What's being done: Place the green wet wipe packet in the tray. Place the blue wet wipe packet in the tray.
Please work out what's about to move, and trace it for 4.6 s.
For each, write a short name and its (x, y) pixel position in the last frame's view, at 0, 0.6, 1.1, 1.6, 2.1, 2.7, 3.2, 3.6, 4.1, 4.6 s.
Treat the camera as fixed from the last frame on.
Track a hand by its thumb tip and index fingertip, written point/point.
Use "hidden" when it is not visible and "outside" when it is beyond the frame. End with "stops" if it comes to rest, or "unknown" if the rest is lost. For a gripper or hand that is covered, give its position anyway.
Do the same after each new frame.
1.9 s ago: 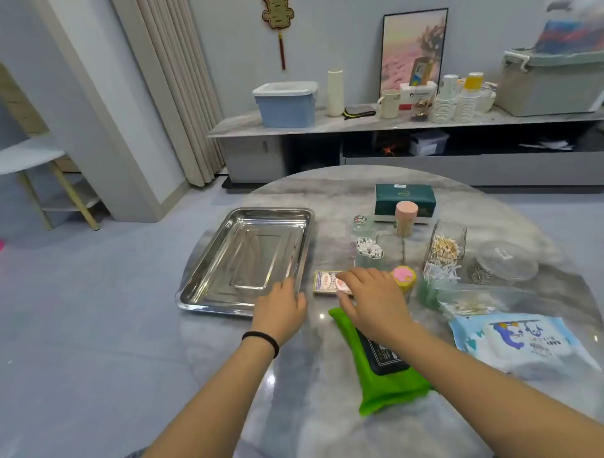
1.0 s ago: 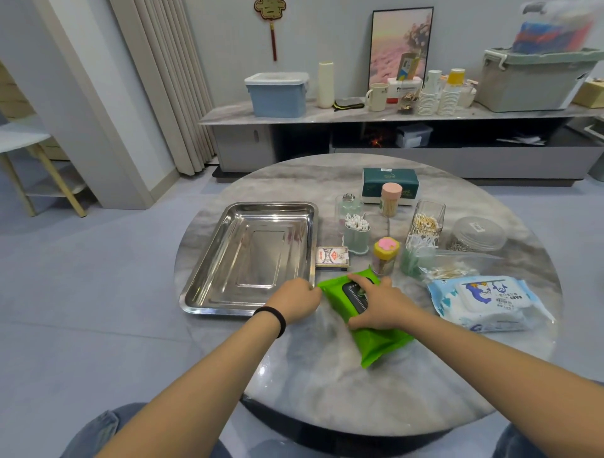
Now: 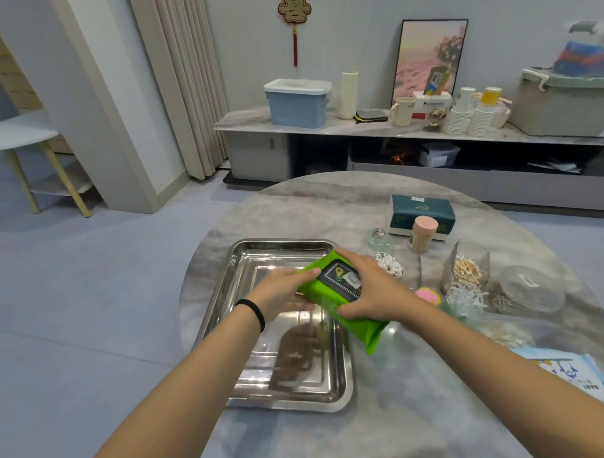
green wet wipe packet: (343, 297) (298, 259) (296, 259) (300, 272) stops
blue wet wipe packet: (566, 372) (566, 372) (566, 372) (566, 372) (538, 385) (523, 394) (346, 289) (294, 253) (298, 240) (299, 240)
left hand: (321, 269)/(320, 277) (279, 257)/(272, 269) (287, 258)/(268, 256) (428, 312)/(405, 297) (545, 408)/(506, 360) (526, 405)/(479, 350) (341, 285)/(317, 258) (287, 247)/(266, 229) (287, 240)/(275, 231) (338, 250)/(329, 229)
right hand: (336, 310)/(333, 244) (295, 278)/(274, 232) (308, 283)/(291, 240) (436, 335)/(416, 287) (532, 398)/(539, 321) (528, 402)/(530, 359) (350, 291)/(367, 260) (297, 251)/(317, 234) (299, 238)/(324, 216) (352, 261)/(362, 237)

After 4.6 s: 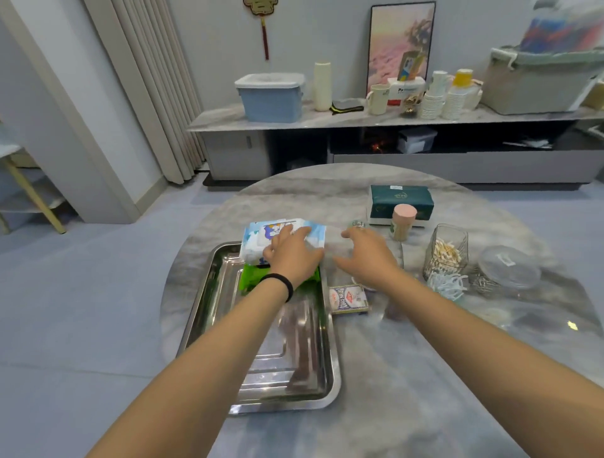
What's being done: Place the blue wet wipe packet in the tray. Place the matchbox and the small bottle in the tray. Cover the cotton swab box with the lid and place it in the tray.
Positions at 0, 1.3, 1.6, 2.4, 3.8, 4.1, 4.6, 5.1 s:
matchbox: (347, 298) (356, 277) (303, 271) (293, 303) stops
small bottle with yellow and pink cap: hidden (399, 275) (358, 269) (296, 270) hidden (229, 255) stops
left hand: (320, 247)/(309, 225) (368, 291)/(356, 270) (311, 287)/(308, 261) (291, 293)/(289, 260) (250, 250)/(243, 221) (322, 241)/(315, 216) (367, 229)/(362, 207) (364, 244)/(361, 222)
right hand: (334, 256)/(343, 231) (393, 284)/(389, 258) (351, 278)/(349, 251) (290, 279)/(288, 246) (288, 258)/(282, 243) (344, 257)/(339, 240) (353, 268)/(377, 229) (369, 277)/(378, 256)

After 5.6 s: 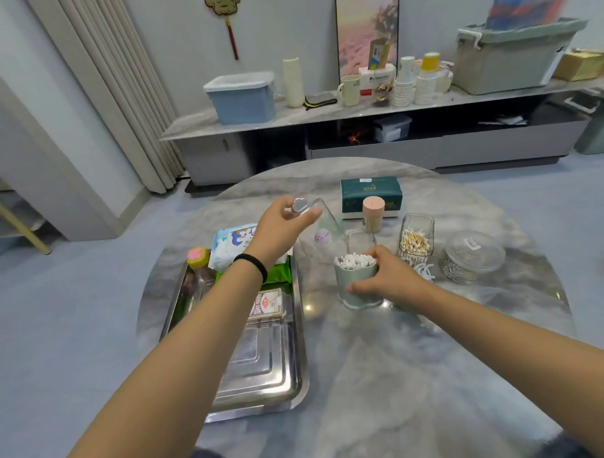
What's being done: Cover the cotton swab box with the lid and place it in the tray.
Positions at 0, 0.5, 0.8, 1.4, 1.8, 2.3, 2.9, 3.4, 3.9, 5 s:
pale green round cotton swab holder: (357, 280) (355, 292) (351, 293) (353, 281) (353, 279) (352, 269) (352, 270) (333, 261) (214, 285) (199, 297)
clear cylindrical lid with knob: (320, 229) (314, 250) (314, 246) (313, 241) (315, 236) (314, 229) (324, 232) (324, 254) (214, 275) (195, 289)
left hand: (319, 206)/(308, 206) (302, 220)/(301, 231) (296, 219)/(300, 227) (312, 231)/(308, 221) (321, 248)/(316, 231) (323, 236)/(318, 230) (332, 245)/(327, 230) (334, 273)/(328, 246) (205, 287)/(206, 268) (188, 308)/(190, 290)
right hand: (347, 290)/(358, 260) (342, 299)/(339, 264) (341, 297)/(346, 273) (344, 279)/(345, 256) (345, 272)/(341, 251) (348, 264)/(341, 244) (345, 262)/(340, 247) (338, 241)/(324, 238) (225, 279)/(223, 266) (197, 301)/(211, 293)

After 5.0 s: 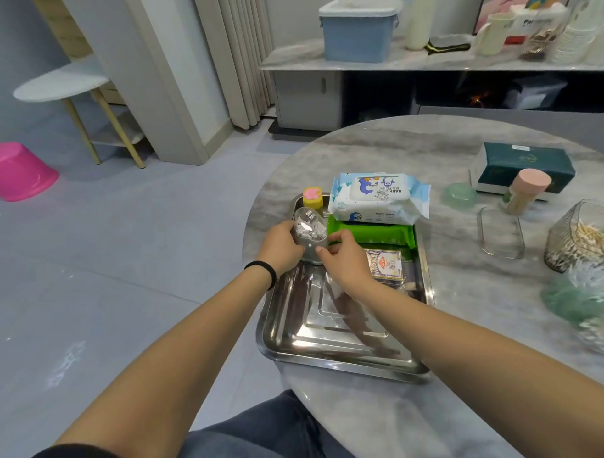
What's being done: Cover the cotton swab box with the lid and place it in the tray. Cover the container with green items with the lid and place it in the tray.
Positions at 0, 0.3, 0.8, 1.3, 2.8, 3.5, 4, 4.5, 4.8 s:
green translucent floss pick container: (576, 295) (576, 295) (576, 295) hidden outside outside outside outside outside
round green translucent lid: (460, 195) (460, 195) (460, 195) (460, 195) outside (602, 245) (564, 226) (572, 232) (562, 230)
left hand: (303, 247)/(304, 230) (307, 252)/(303, 223) (339, 235)/(338, 196) (472, 200)/(473, 174) outside outside (595, 207)/(586, 189) outside/(601, 196) outside/(584, 196)
right hand: (316, 243)/(328, 238) (317, 246)/(325, 239) (367, 238)/(368, 222) (501, 197)/(502, 185) outside (592, 291)/(601, 260) (574, 268)/(578, 213) (573, 268)/(575, 213) (578, 266)/(572, 224)

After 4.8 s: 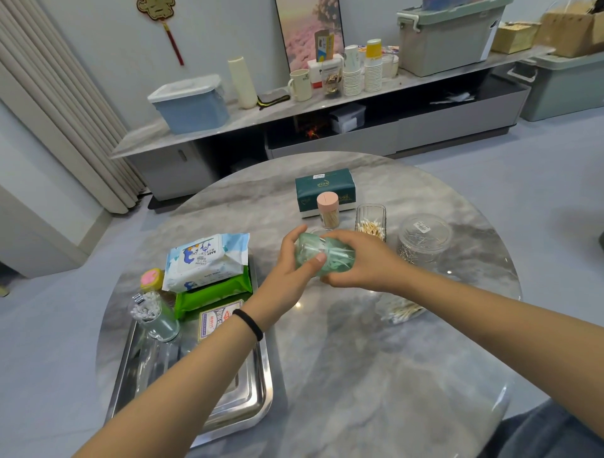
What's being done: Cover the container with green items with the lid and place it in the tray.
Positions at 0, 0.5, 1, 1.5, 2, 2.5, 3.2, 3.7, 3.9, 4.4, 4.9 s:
green translucent floss pick container: (336, 257) (336, 261) (346, 265) (343, 262) (342, 259) (344, 260) (344, 260) (345, 264) (348, 267) (345, 259) (342, 261)
round green translucent lid: (308, 250) (312, 256) (318, 254) (310, 253) (307, 250) (309, 253) (304, 250) (311, 259) (316, 262) stops
left hand: (324, 249)/(311, 221) (331, 261)/(325, 233) (329, 269)/(331, 234) (326, 263)/(320, 231) (329, 260)/(319, 225) (328, 261)/(322, 231) (329, 255)/(319, 229) (335, 267)/(325, 236) (340, 275)/(330, 241) (340, 264)/(324, 227) (339, 267)/(323, 233)
right hand: (319, 276)/(314, 243) (316, 280)/(320, 257) (323, 263)/(336, 252) (326, 242)/(335, 252) (324, 241)/(335, 249) (328, 242)/(336, 251) (329, 241)/(338, 249) (322, 254)/(334, 255) (320, 252)/(332, 259) (326, 228)/(315, 242) (317, 230)/(311, 243)

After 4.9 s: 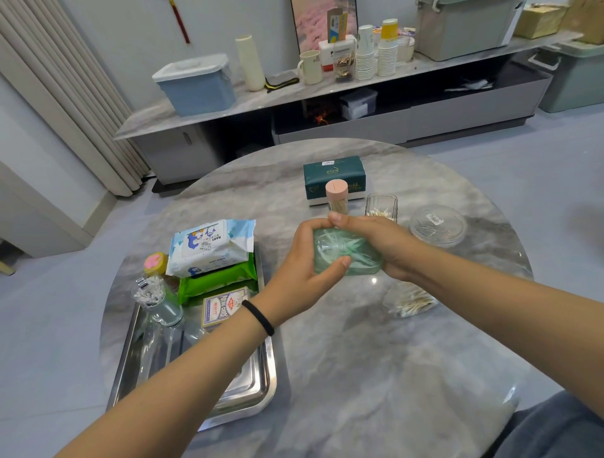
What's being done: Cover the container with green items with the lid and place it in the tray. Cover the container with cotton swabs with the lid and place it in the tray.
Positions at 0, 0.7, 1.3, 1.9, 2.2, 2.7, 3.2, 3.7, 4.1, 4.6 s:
green translucent floss pick container: (356, 252) (255, 285) (171, 334) (160, 333) (162, 333) (163, 332) (160, 330) (154, 332) stops
round green translucent lid: (328, 248) (240, 275) (165, 316) (153, 317) (156, 317) (156, 317) (153, 317) (147, 318) (145, 322) (143, 326)
left hand: (351, 258)/(334, 222) (249, 294)/(239, 256) (172, 345)/(160, 311) (157, 335)/(142, 299) (156, 335)/(139, 299) (159, 336)/(142, 302) (155, 337)/(138, 298) (157, 338)/(126, 294) (187, 313)/(167, 268) (300, 241)/(295, 219)
right hand: (329, 218)/(321, 231) (252, 253)/(239, 265) (164, 318)/(167, 323) (154, 318)/(163, 318) (139, 323)/(161, 310) (143, 328)/(163, 314) (143, 322)/(173, 312) (141, 325)/(172, 318) (191, 289)/(207, 283) (307, 235)/(314, 227)

